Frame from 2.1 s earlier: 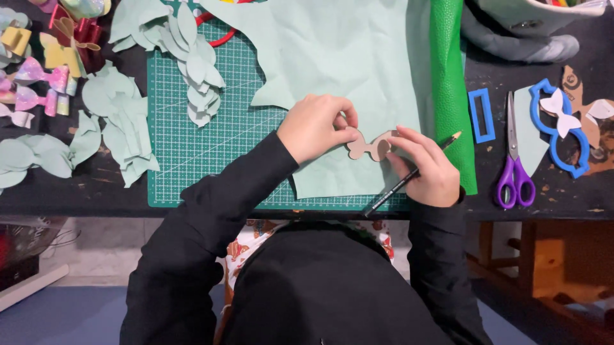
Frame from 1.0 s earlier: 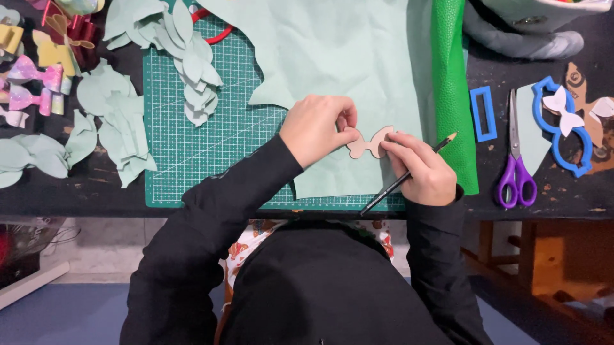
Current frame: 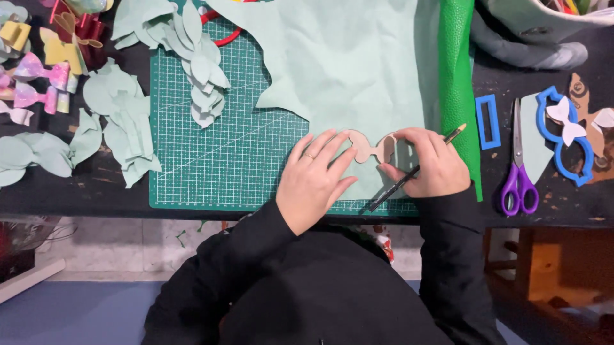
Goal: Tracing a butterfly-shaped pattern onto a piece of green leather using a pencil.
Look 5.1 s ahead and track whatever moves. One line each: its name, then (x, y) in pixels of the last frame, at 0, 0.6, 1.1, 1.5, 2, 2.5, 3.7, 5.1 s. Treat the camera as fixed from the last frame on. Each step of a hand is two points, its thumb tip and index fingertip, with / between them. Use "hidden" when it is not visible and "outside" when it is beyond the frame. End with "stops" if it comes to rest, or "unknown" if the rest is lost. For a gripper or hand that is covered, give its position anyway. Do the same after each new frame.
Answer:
left hand: (353, 180)/(352, 149) (339, 165)/(340, 137) (357, 181)/(359, 145) (354, 181)/(357, 147) (355, 190)/(360, 151) (354, 188)/(359, 154) (364, 181)/(365, 139) (372, 191)/(375, 149)
right hand: (382, 163)/(398, 135) (384, 167)/(398, 138) (383, 166)/(399, 139) (395, 176)/(392, 149) (393, 162)/(397, 145) (395, 161)/(397, 145) (392, 154)/(394, 135) (394, 154)/(394, 142)

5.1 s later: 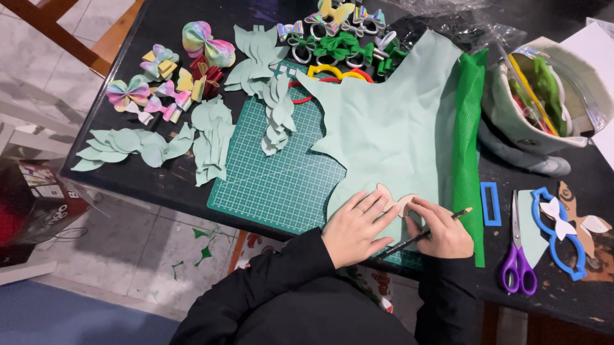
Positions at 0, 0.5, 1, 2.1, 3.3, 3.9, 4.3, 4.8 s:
black pencil: (424, 234) (425, 230) (425, 230) (492, 270) (482, 212) (464, 215) (477, 212) (463, 216)
left hand: (390, 241)/(397, 205) (395, 238)/(400, 200) (398, 235)/(402, 200) (406, 240)/(401, 203) stops
right hand: (410, 215)/(411, 203) (410, 213)/(413, 200) (413, 213)/(413, 200) (480, 217)/(453, 198) (441, 192)/(458, 197) (424, 195)/(439, 201) (429, 195)/(446, 200) (421, 198)/(436, 204)

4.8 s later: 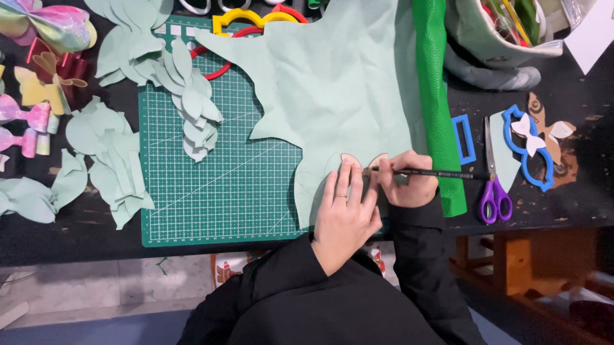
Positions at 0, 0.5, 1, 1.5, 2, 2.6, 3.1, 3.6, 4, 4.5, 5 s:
black pencil: (431, 172) (430, 170) (405, 154) (406, 149) (409, 152) (476, 172) (456, 167) (453, 171) (452, 173) (451, 167) (452, 180)
left hand: (373, 208)/(370, 177) (372, 206)/(368, 179) (373, 211)/(366, 176) (372, 212)/(365, 179) (373, 210)/(366, 179) (367, 195)/(372, 166) (364, 179)/(369, 174) stops
right hand: (383, 158)/(401, 163) (379, 160)/(398, 162) (356, 151)/(374, 149) (354, 148)/(372, 144) (359, 149)/(377, 146) (427, 151)/(446, 153) (411, 152)/(430, 153) (407, 155)/(425, 155) (403, 160)/(421, 163) (405, 153)/(420, 154) (405, 164)/(424, 166)

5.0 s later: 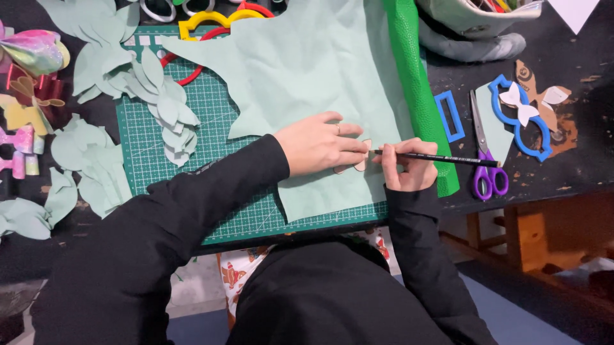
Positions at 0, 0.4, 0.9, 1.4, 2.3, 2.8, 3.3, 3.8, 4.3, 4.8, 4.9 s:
black pencil: (435, 158) (432, 162) (433, 158) (432, 168) (411, 179) (436, 166) (409, 173) (404, 175) (389, 177) (396, 165) (412, 162)
right hand: (386, 147)/(405, 147) (382, 152)/(401, 153) (384, 146)/(402, 148) (383, 154)/(402, 157) (359, 162)/(366, 173) (379, 158)/(396, 160) (361, 160)/(377, 162) (353, 166)/(365, 175) (340, 167)/(351, 172) (353, 163)/(368, 164) (356, 162)/(372, 162)

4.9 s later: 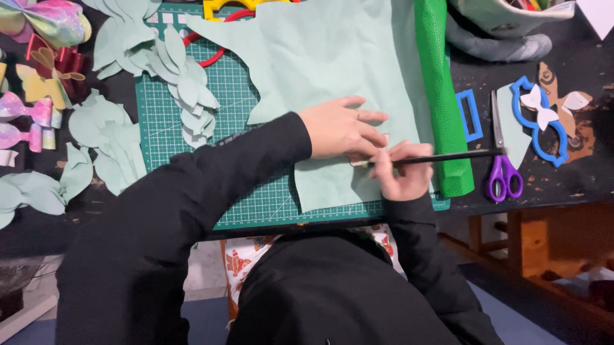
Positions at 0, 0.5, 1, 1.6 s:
wooden butterfly template: (368, 153) (364, 147) (358, 144) (358, 142)
black pencil: (435, 158) (474, 133) (415, 128) (410, 135)
left hand: (358, 162)/(374, 157) (373, 191)/(370, 161) (386, 202)/(370, 164) (388, 203)/(370, 161)
right hand: (376, 155)/(394, 155) (420, 124)/(440, 119) (363, 137)/(382, 133) (359, 137)/(377, 131)

